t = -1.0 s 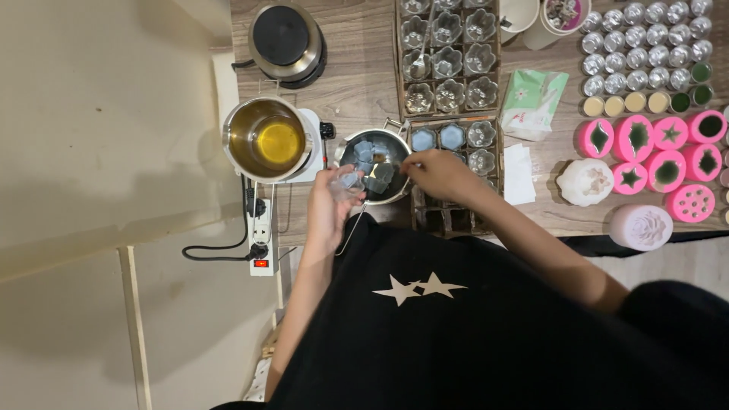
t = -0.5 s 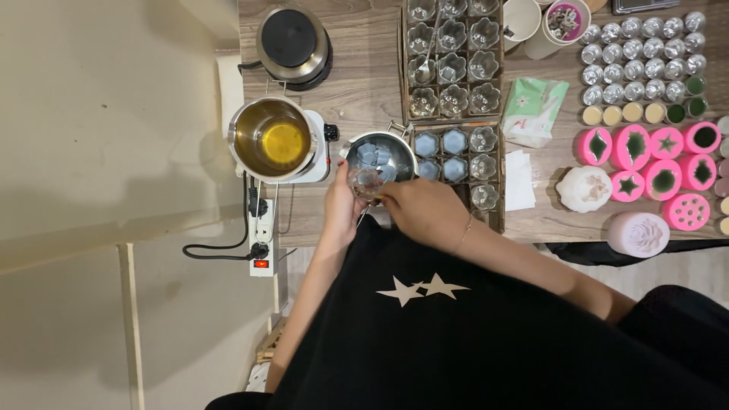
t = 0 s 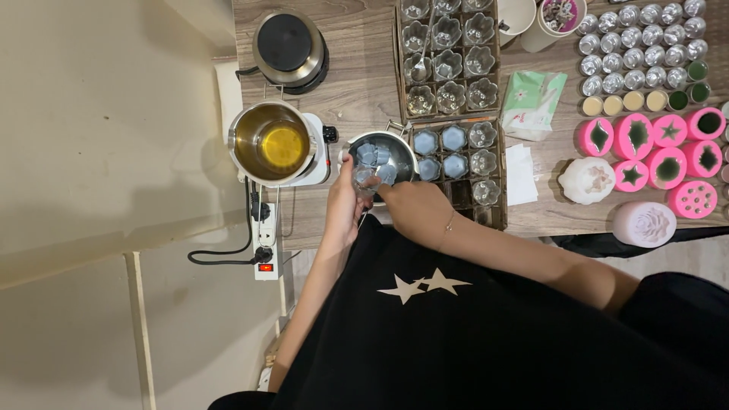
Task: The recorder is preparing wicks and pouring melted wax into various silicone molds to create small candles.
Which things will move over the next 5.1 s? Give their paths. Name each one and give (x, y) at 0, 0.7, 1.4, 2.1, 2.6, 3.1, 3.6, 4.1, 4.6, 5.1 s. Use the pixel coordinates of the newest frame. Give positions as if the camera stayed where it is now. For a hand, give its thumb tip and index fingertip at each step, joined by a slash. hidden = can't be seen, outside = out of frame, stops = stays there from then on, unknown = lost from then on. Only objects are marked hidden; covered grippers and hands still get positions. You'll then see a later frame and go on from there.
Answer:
left hand: (347, 158)/(370, 166) (342, 167)/(362, 174) (333, 171)/(352, 179) (347, 166)/(366, 176) (342, 170)/(361, 179) (344, 165)/(363, 177) stops

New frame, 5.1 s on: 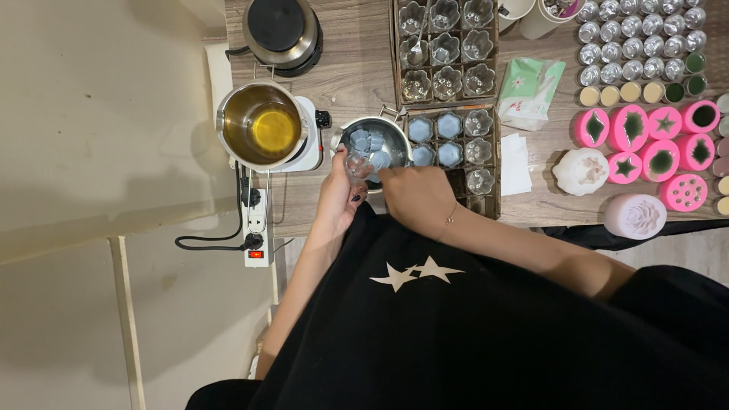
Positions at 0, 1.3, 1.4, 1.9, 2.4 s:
small clear glass cup: (358, 167) (357, 171) (357, 171) (357, 173) (331, 167)
left hand: (339, 148)/(361, 161) (340, 151)/(362, 163) (340, 151)/(363, 163) (340, 151)/(362, 163) (315, 160)/(331, 151)
right hand: (390, 186)/(389, 184) (385, 193)/(384, 188) (388, 187)/(388, 184) (386, 196)/(386, 191) (414, 184)/(409, 172)

